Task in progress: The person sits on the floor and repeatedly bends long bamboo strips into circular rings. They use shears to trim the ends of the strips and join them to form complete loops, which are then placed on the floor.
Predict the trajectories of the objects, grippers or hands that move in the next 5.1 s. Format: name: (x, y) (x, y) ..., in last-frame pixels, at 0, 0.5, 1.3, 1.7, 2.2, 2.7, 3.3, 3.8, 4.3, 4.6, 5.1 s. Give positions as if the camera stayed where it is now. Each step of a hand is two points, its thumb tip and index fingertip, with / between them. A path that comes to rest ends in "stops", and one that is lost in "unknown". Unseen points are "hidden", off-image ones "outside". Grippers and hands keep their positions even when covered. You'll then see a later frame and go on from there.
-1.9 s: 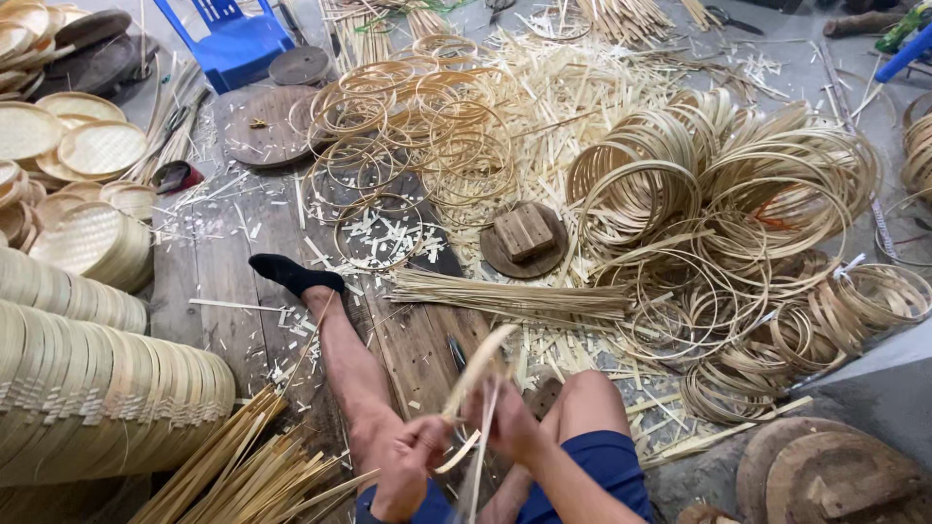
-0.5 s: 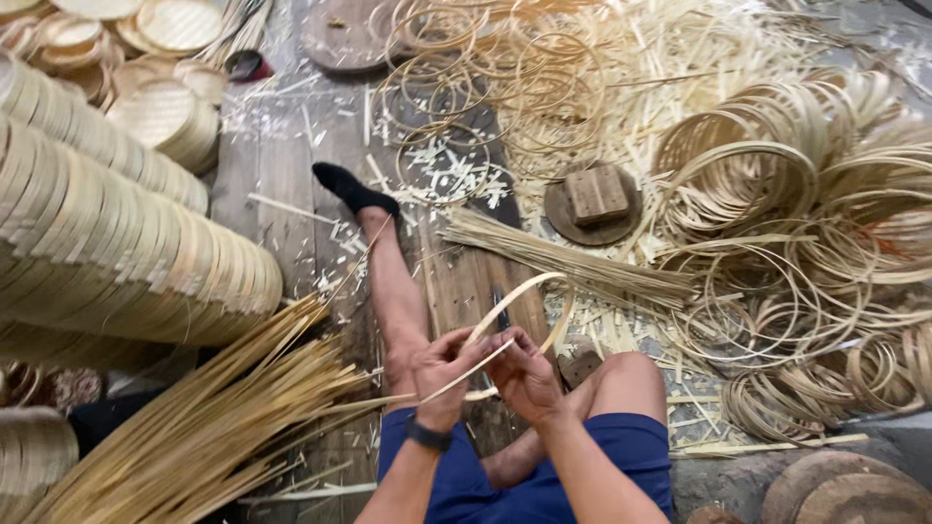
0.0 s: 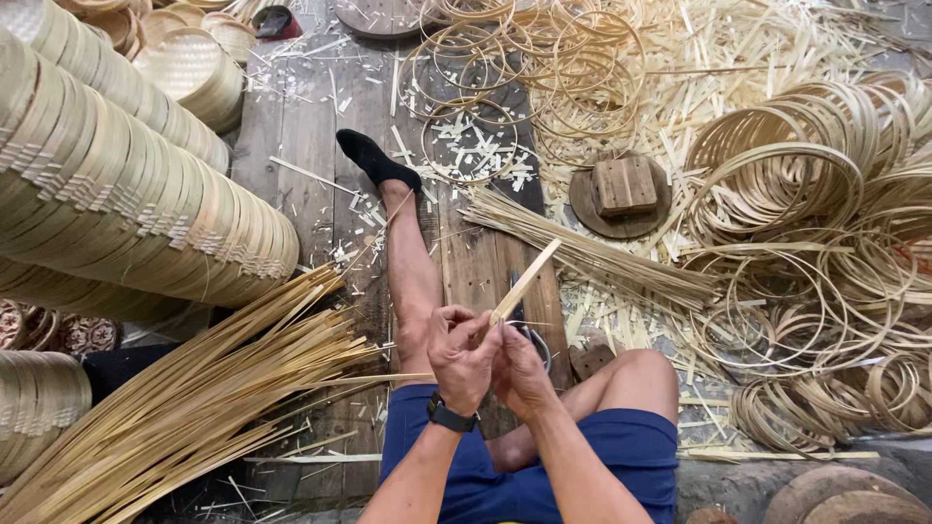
flat bamboo hoop strip: (517, 291) (547, 413) (420, 387) (427, 390) (473, 381) (458, 375) (460, 416) (513, 340) (527, 366) (505, 308) (447, 288)
thin bamboo binding strip: (382, 378) (537, 351) (494, 336) (533, 404) (583, 453) (506, 379) (427, 301) (343, 315) (536, 460) (504, 328) (572, 313)
left hand: (496, 322)/(487, 310) (489, 347)/(495, 348) (475, 335)/(481, 338) (482, 338)/(488, 337) (497, 355)/(503, 342) (491, 349)/(497, 357) (501, 337)/(510, 352) (435, 303)/(431, 304) (495, 322)/(498, 309) (475, 303)/(472, 288) (437, 300)/(443, 291)
right hand: (511, 328)/(489, 327) (503, 340)/(503, 337) (508, 334)/(502, 322) (499, 346)/(490, 339) (487, 352)/(483, 345) (481, 348)/(473, 330) (516, 347)/(519, 345) (605, 310)/(591, 304) (501, 362)/(513, 383) (553, 344)/(549, 368) (518, 377)/(532, 362)

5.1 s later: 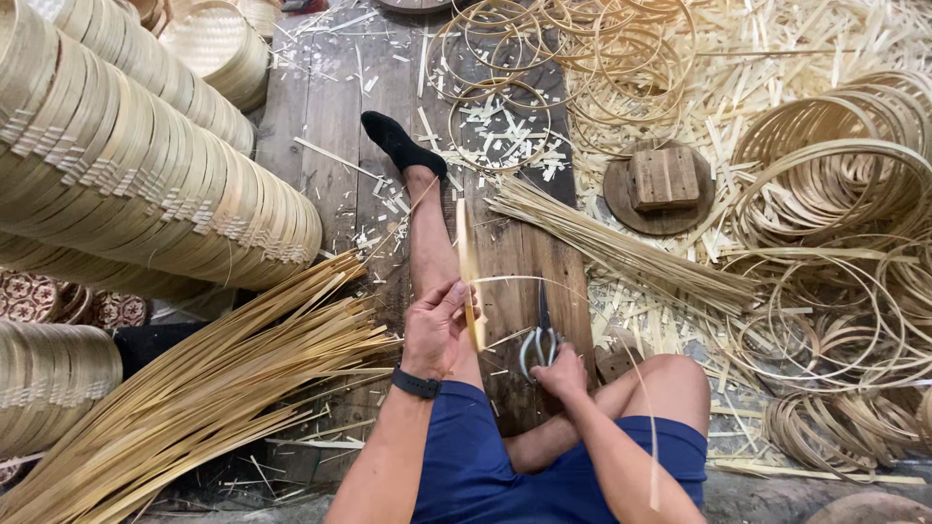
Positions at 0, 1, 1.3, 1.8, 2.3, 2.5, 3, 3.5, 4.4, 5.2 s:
metal shears: (543, 335) (538, 382) (530, 352) (521, 333) stops
flat bamboo hoop strip: (467, 277) (491, 301) (436, 305) (541, 416) (551, 448) (554, 452) hidden hidden hidden hidden
flat bamboo hoop strip: hidden hidden hidden hidden hidden hidden hidden (419, 289) (498, 401) (551, 376)
thin bamboo binding strip: (597, 309) (533, 268) (510, 236) stops
left hand: (457, 288)/(463, 279) (487, 307)/(488, 301) (394, 297)/(398, 295) (478, 331)/(486, 334) (498, 325)/(491, 377) (495, 326)/(491, 371) (373, 276)/(354, 257) (445, 298)/(451, 288) (329, 297)/(337, 298) (551, 330)/(548, 351)
right hand: (535, 369)/(551, 355) (525, 398)/(549, 396) (528, 381)/(552, 366) (565, 332)/(577, 307) (504, 383)/(503, 372) (500, 370)/(496, 362) (581, 213)/(575, 209) (537, 257)/(541, 243) (752, 263)/(766, 246) (596, 367)/(565, 349)

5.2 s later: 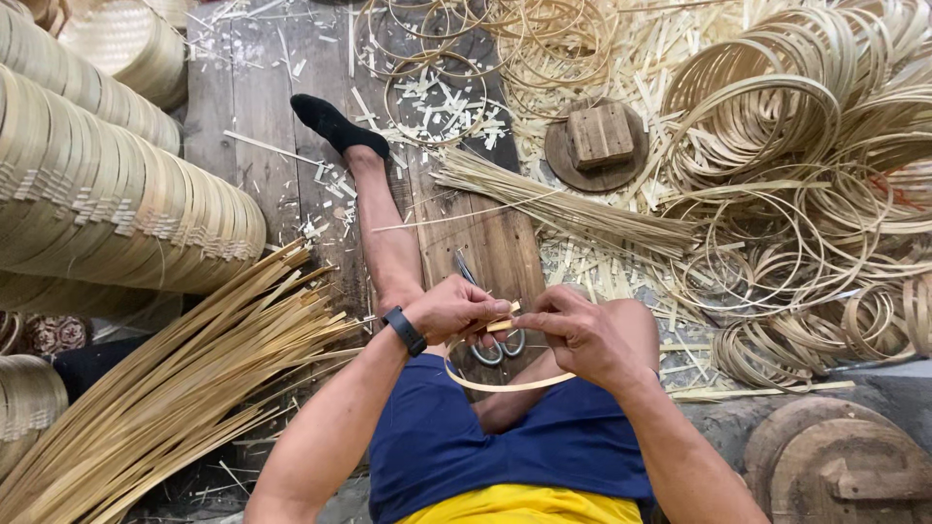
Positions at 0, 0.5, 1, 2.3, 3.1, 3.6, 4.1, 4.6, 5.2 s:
flat bamboo hoop strip: (510, 349) (513, 350) (513, 352) (392, 224) (470, 270) (493, 267) (508, 279) (480, 261) (444, 266)
thin bamboo binding strip: (463, 215) (463, 215) (463, 215) (421, 263) (462, 290) (488, 307) (456, 211) (439, 382) (436, 300)
left hand: (506, 305)/(505, 326) (514, 316)/(516, 327) (500, 326)/(504, 345) (376, 277)/(393, 278) (455, 312)/(463, 312) (465, 300)/(476, 307) (476, 320)/(487, 318) (466, 301)/(468, 307) (456, 320)/(463, 310)
right hand: (550, 335)/(519, 322) (547, 326)/(533, 313) (535, 326)/(534, 304) (425, 265)/(426, 261) (477, 290)/(478, 275) (515, 320)/(513, 330) (470, 289)/(472, 288) (481, 333)/(477, 330) (482, 314)/(479, 298)

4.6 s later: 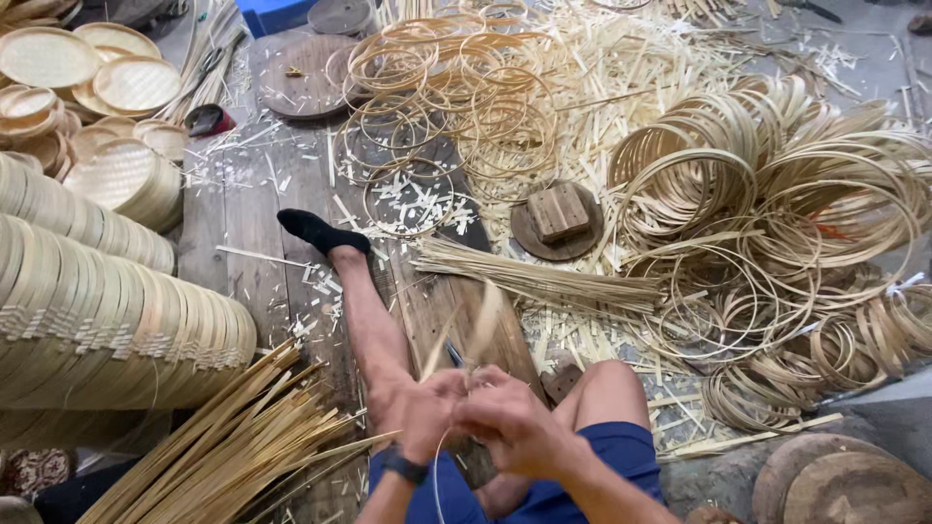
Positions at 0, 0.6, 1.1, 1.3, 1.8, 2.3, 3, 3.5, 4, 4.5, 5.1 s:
metal shears: (454, 355) (454, 355) (454, 355) (454, 355) (454, 355) (454, 355) (454, 355) (454, 355) (454, 355) (471, 403) (505, 440)
flat bamboo hoop strip: (463, 342) (429, 351) (533, 406) (497, 361) (416, 362) (431, 450) (409, 488) (476, 394) (499, 407) (419, 331) (427, 354)
thin bamboo binding strip: (437, 473) (427, 387) (496, 363) (447, 318) (480, 325) (356, 425) (335, 387) (331, 438) (518, 440) (463, 352) (501, 285)
left hand: (455, 382)/(458, 388) (447, 404)/(453, 392) (497, 454)/(503, 460) (468, 421)/(473, 408) (401, 394)/(394, 377) (392, 438)/(399, 435) (412, 390)/(414, 401) (415, 370)/(418, 370) (472, 378)/(471, 374) (406, 367)/(407, 353) (410, 368)/(412, 363)
right hand: (471, 416)/(467, 415) (470, 396)/(465, 380) (461, 394)/(460, 399) (452, 390)/(451, 393) (414, 388)/(401, 392) (403, 424)/(400, 419) (425, 402)/(429, 400) (554, 365)/(536, 366) (523, 438)/(526, 453) (486, 430)/(502, 402) (496, 457)/(514, 446)

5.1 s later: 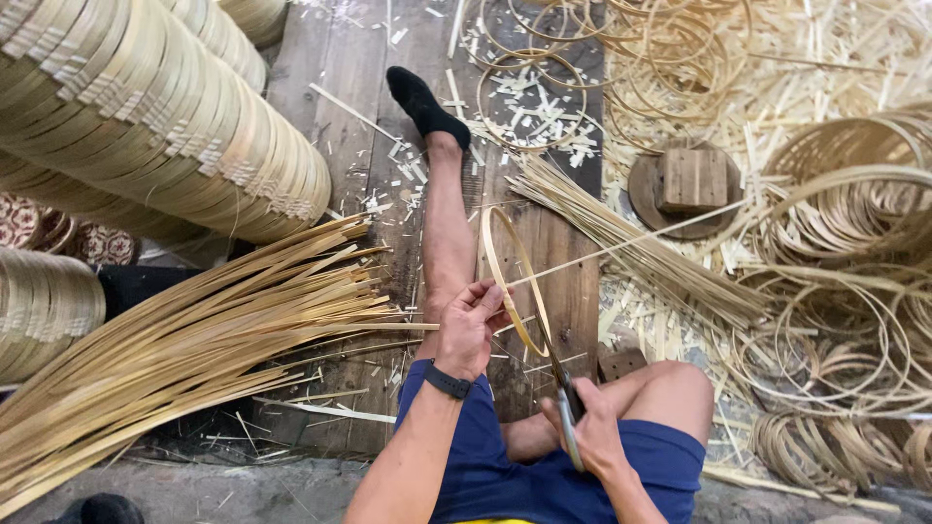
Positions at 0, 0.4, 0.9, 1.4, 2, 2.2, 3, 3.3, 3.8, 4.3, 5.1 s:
metal shears: (564, 396) (554, 388) (527, 323) stops
flat bamboo hoop strip: (515, 282) (517, 289) (475, 304) (564, 430) (564, 452) hidden hidden hidden hidden hidden hidden
flat bamboo hoop strip: hidden hidden hidden hidden hidden hidden (497, 295) (462, 350) (427, 342) (420, 355) (427, 243)
thin bamboo binding strip: (626, 243) (634, 262) (562, 234) (562, 234) (562, 234) (562, 234) (562, 234) (562, 234) (562, 234) (562, 234) (548, 248)
left hand: (493, 290)/(496, 285) (501, 303)/(503, 297) (417, 288)/(428, 284) (512, 333)/(525, 346) (508, 314)/(520, 365) (388, 307)/(380, 309) (280, 318)/(292, 308) (213, 316)/(242, 304) (408, 304)/(417, 315) (440, 324)/(439, 342) (354, 257)/(375, 259)
right hand: (544, 405)/(564, 402) (533, 400)/(555, 397) (530, 351)/(542, 337) (537, 353)/(533, 333) (522, 359)/(528, 357) (618, 234)/(613, 232) (692, 300)/(710, 293) (705, 276)/(737, 263) (485, 327)/(459, 320) (474, 329)/(457, 319) (543, 265)/(538, 249)

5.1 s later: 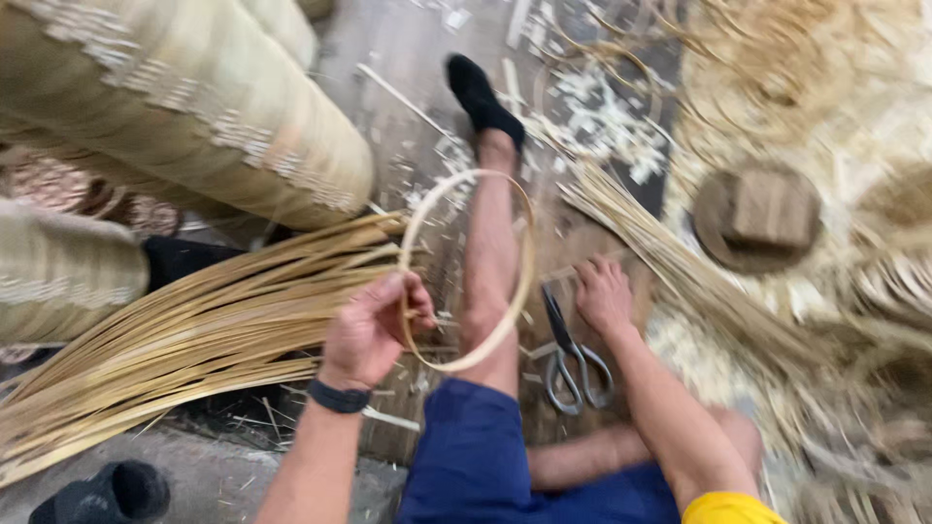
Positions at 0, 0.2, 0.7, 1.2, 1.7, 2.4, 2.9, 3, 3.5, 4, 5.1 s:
flat bamboo hoop strip: (467, 271) (465, 283) (517, 296) (532, 327) (548, 342) (596, 385) (525, 354) (527, 343) (626, 427) (521, 324) (552, 363)
thin bamboo binding strip: (590, 268) (590, 287) (581, 316) (531, 381) (541, 397) (556, 421) (542, 371) (539, 361) (526, 314) (528, 395) hidden
left hand: (390, 280)/(412, 284) (383, 284)/(404, 287) (474, 344)/(490, 349) (498, 380)/(512, 382) (513, 387)/(523, 393) (534, 409)/(544, 421) (529, 404)/(541, 388) (535, 402)/(547, 384) (562, 442)/(569, 452) (510, 378)/(517, 385) (486, 398)/(477, 383)
right hand: (583, 285)/(579, 268) (589, 296)/(592, 283) (603, 341)/(600, 331) (550, 398)/(553, 400) (518, 351)/(521, 344) (592, 395)/(586, 396) (551, 409)/(551, 388) (555, 421)/(551, 406) (537, 387)/(550, 393) (543, 419)/(541, 411) (482, 372)/(467, 371)

